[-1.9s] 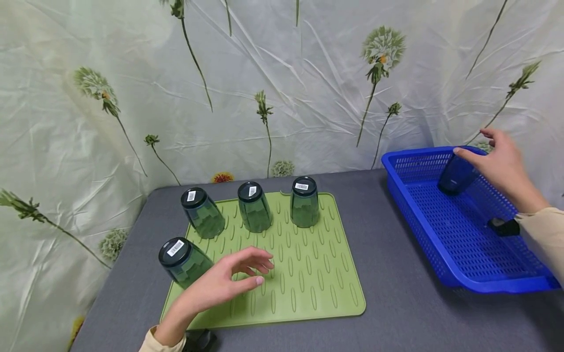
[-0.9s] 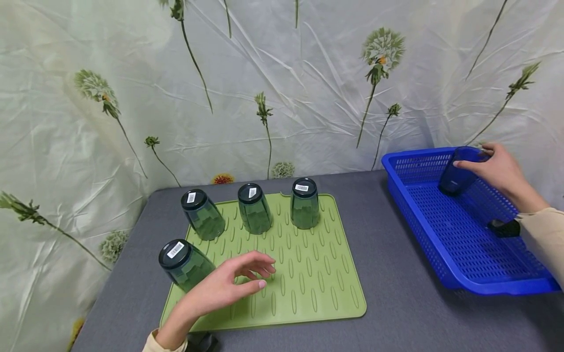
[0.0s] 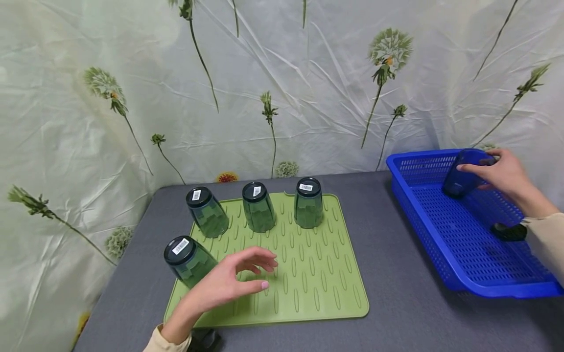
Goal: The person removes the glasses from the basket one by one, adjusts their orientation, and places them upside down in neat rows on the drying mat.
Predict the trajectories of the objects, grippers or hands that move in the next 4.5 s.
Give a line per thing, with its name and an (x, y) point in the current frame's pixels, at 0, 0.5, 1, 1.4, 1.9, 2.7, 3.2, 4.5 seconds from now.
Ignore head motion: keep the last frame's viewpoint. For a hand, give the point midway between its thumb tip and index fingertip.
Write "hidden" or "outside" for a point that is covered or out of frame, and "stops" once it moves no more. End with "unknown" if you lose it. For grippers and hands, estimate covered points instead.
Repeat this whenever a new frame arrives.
dark translucent drinking glass: (464, 173) (458, 173) (457, 166) (456, 160) (453, 152) (450, 137) (444, 134) (394, 185)
left hand: (269, 274) (264, 264) (266, 267) (266, 266) (267, 267) (268, 268) (268, 268) (266, 261)
right hand: (476, 158) (467, 158) (463, 153) (466, 149) (471, 145) (479, 132) (479, 129) (425, 183)

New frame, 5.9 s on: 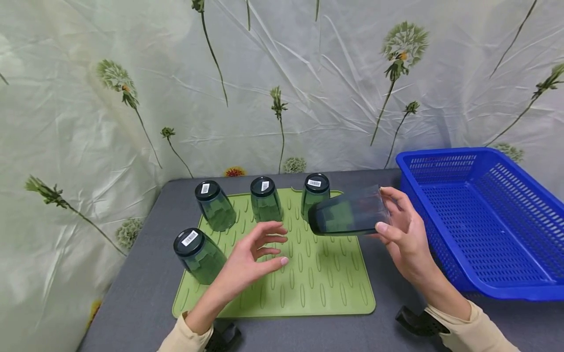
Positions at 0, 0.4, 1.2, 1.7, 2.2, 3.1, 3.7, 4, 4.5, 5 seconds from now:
dark translucent drinking glass: (349, 213) (332, 229) (318, 248) (314, 247) (309, 244) (290, 235) (280, 237) (277, 240) (270, 243) (261, 247)
left hand: (283, 244) (291, 250) (297, 257) (293, 257) (286, 251) (268, 234) (258, 228) (259, 228) (260, 231) (255, 237)
right hand: (377, 207) (359, 223) (340, 241) (337, 242) (337, 236) (357, 213) stops

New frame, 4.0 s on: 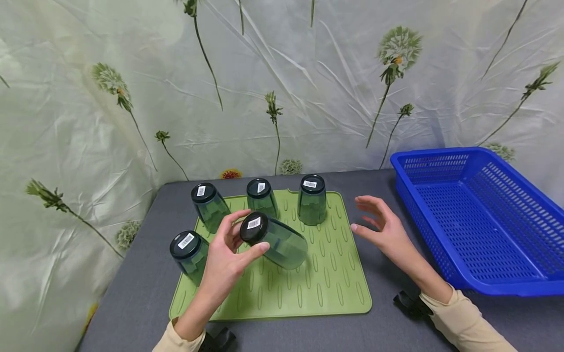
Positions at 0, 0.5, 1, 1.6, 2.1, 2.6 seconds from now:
dark translucent drinking glass: (274, 241) (267, 243) (257, 248) stops
left hand: (256, 229) (257, 232) (252, 238) stops

